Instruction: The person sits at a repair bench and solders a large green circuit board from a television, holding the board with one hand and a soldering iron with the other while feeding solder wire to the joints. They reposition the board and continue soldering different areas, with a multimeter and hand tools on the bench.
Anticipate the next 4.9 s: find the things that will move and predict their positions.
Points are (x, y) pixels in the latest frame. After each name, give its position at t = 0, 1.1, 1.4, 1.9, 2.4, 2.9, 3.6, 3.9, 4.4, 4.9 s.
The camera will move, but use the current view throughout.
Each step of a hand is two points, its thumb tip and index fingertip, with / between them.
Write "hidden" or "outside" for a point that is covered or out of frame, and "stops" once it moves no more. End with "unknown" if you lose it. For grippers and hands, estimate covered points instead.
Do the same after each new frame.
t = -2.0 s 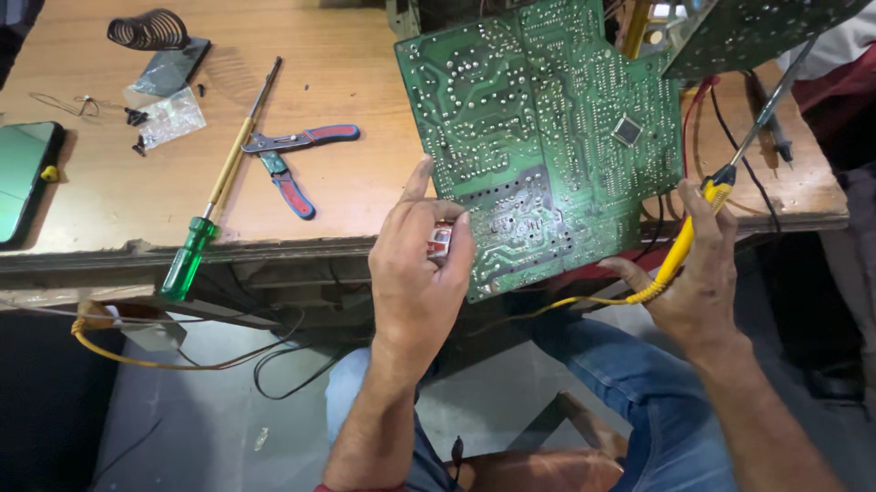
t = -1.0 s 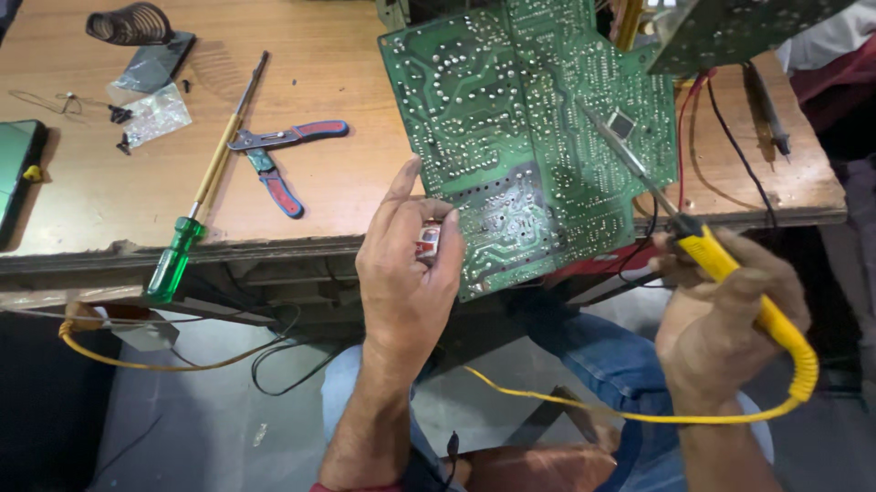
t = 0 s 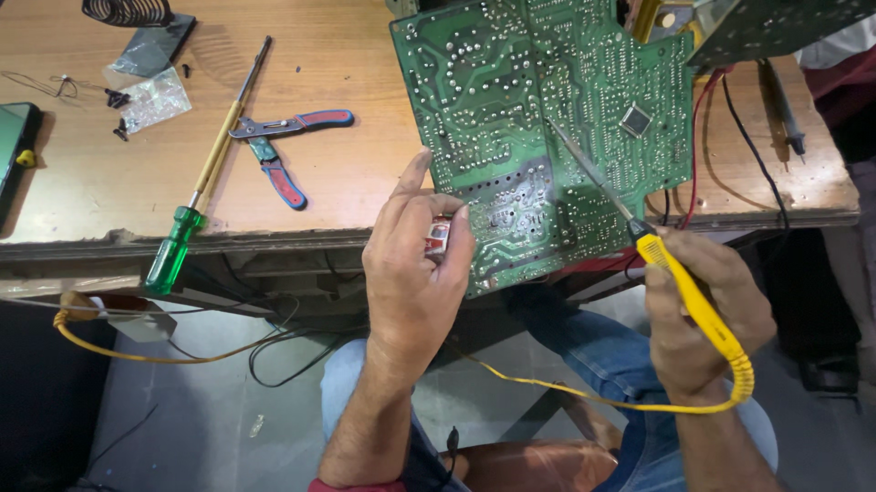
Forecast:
yellow soldering iron: (654, 253) (643, 257) (643, 257) (638, 261) (650, 262) (649, 262) (655, 258) (657, 259) (648, 261) (683, 257)
right hand: (656, 262)/(674, 242) (639, 264)/(659, 249) (638, 263)/(657, 248) (634, 263)/(653, 252) (649, 266)/(670, 254) (647, 266)/(667, 254) (656, 262)/(670, 244) (660, 260)/(671, 249) (653, 259)/(664, 251) (710, 272)/(693, 254)

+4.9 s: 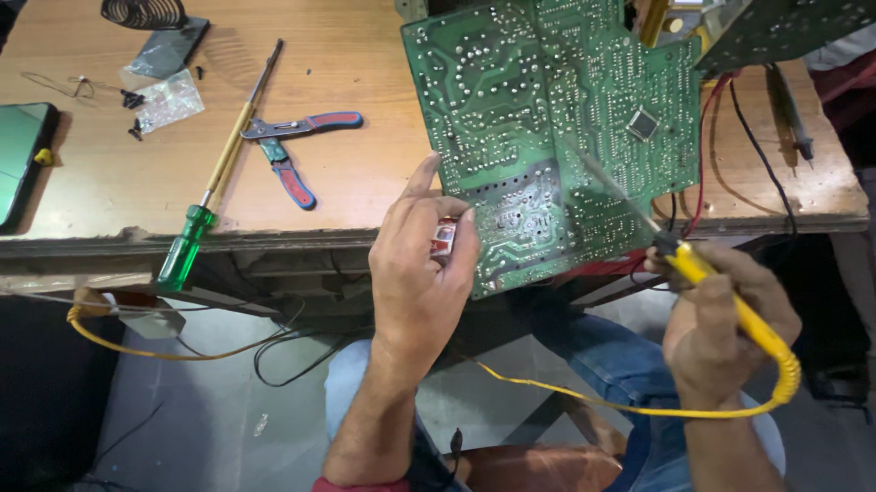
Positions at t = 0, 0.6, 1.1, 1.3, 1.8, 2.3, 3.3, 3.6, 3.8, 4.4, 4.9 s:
yellow soldering iron: (690, 262) (637, 275) (622, 269) (622, 270) (602, 274) stops
small red and white solder wire spool: (443, 236) (448, 197) (479, 128) (480, 119) (487, 120) (489, 121) (489, 122) (484, 118) (485, 111) (481, 106) (482, 103)
large green circuit board: (550, 138) (552, 136) (561, 136) (561, 138) (559, 137) (558, 137) (557, 139) (558, 140) (558, 140) (569, 145) (570, 142)
left hand: (466, 217)/(459, 212) (470, 178)/(465, 164) (501, 119)/(493, 111) (496, 109)/(495, 106) (495, 117)/(496, 107) (496, 112)/(494, 108) (494, 115)/(491, 110) (496, 118)/(494, 111) (498, 110)/(495, 99) stops
right hand: (716, 278)/(699, 260) (640, 284)/(660, 267) (622, 280)/(633, 263) (613, 283)/(626, 265) (597, 294)/(600, 276) (596, 289)/(597, 271) (595, 292)/(601, 272) (599, 285)/(613, 266) (601, 299)/(613, 272) (594, 299)/(613, 279) (593, 291)/(610, 277)

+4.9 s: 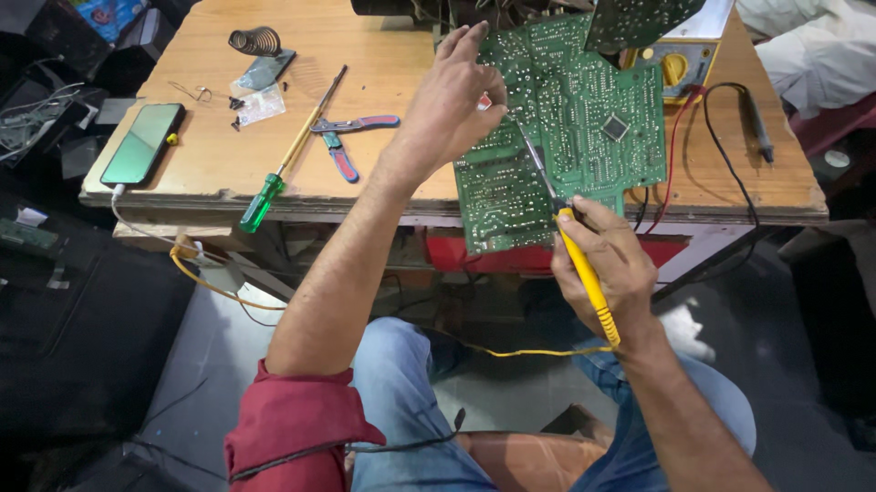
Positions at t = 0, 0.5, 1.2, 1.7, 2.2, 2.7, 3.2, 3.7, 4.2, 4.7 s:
yellow soldering iron: (567, 221) (572, 219) (568, 220) (573, 221) (566, 221) (565, 221) (564, 222) (643, 197) (616, 198) (613, 198)
right hand: (558, 239)/(564, 219) (565, 236)/(573, 213) (561, 237)/(567, 218) (564, 238)/(573, 218) (560, 238)/(563, 217) (559, 237)/(562, 216) (557, 239)/(558, 220) (671, 195)/(647, 184) (639, 196)/(626, 191) (634, 199)/(622, 193)

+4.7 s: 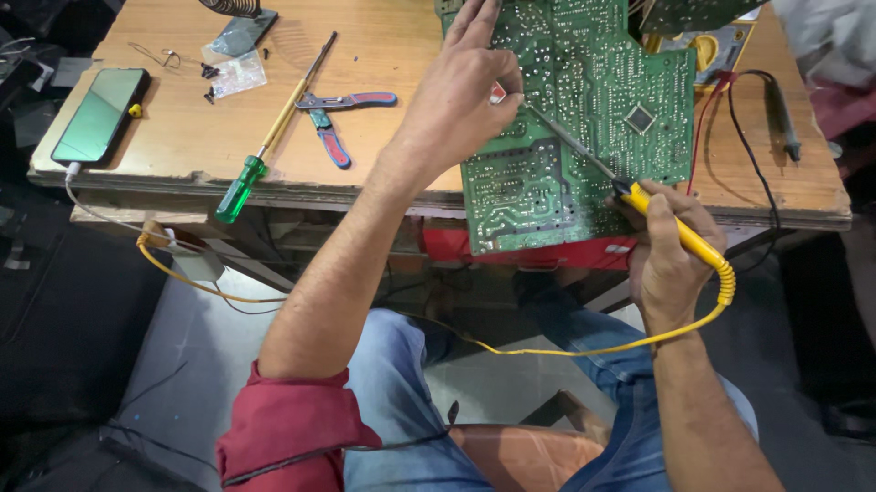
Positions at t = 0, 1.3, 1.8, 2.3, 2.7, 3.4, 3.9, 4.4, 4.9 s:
yellow soldering iron: (639, 200) (603, 224) (580, 229) (576, 229) (584, 225) (572, 231) (572, 230) (584, 232) (572, 230)
small red and white solder wire spool: (497, 93) (499, 91) (500, 91) (501, 93) (502, 93) (464, 117) (439, 132) stops
left hand: (509, 93)/(507, 91) (508, 91)/(508, 90) (506, 91)/(503, 92) (511, 90)/(507, 91) (509, 89)/(502, 93) (412, 38)/(411, 39) (442, 89)/(448, 86) (444, 96)/(450, 97) (443, 98)/(448, 97)
right hand: (663, 202)/(649, 194) (603, 231)/(611, 211) (573, 247)/(573, 224) (567, 244)/(569, 225) (575, 239)/(579, 219) (564, 238)/(565, 224) (562, 241)/(560, 226) (576, 240)/(573, 225) (562, 240)/(560, 227)

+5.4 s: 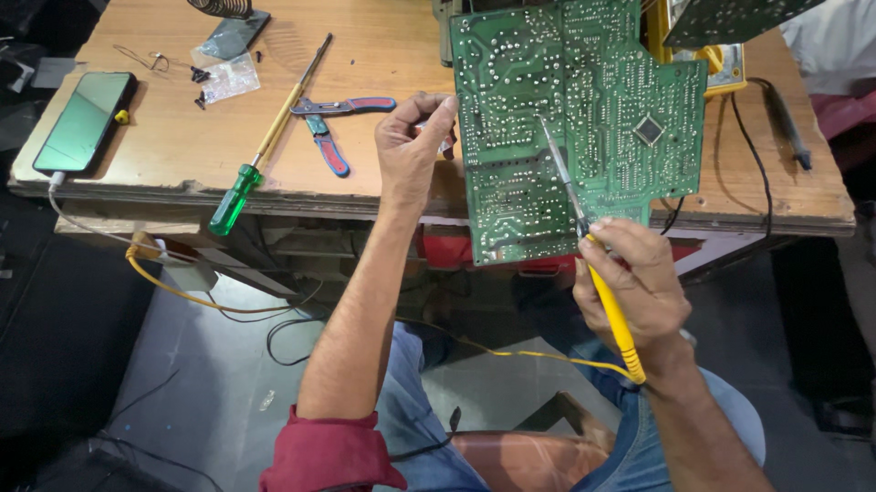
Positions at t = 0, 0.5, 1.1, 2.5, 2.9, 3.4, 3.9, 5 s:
yellow soldering iron: (591, 246) (663, 206) (646, 206) (618, 218) (620, 221) (734, 273) (796, 307) (685, 273)
right hand: (583, 257)/(582, 243) (682, 210)/(680, 194) (664, 206)/(656, 197) (622, 218)/(624, 205) (627, 226)/(630, 210) (732, 282)/(743, 266) (760, 312)/(793, 293) (691, 278)/(695, 266)

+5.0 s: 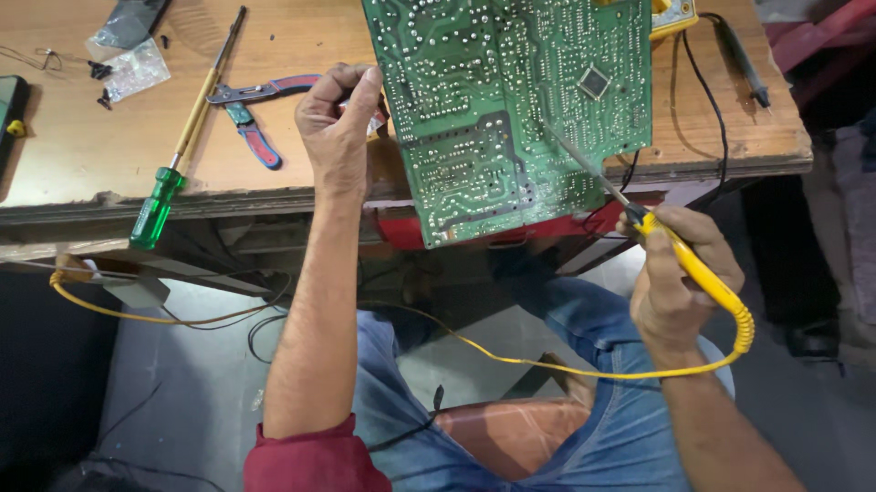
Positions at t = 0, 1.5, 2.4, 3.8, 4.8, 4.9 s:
yellow soldering iron: (653, 227) (658, 225) (859, 176) (711, 173) (713, 166) (715, 166)
small red and white solder wire spool: (374, 123) (377, 115) (376, 106) (355, 98) outside outside
large green circuit board: (506, 96) (511, 83) (533, 90) (597, 97) stops
left hand: (371, 74)/(376, 77) (374, 73)/(380, 79) (372, 68)/(375, 68) (339, 55)/(340, 53) outside outside
right hand: (659, 231)/(662, 218) (669, 234)/(669, 213) outside (712, 185)/(731, 156) (718, 187)/(719, 138) (721, 183)/(731, 132)

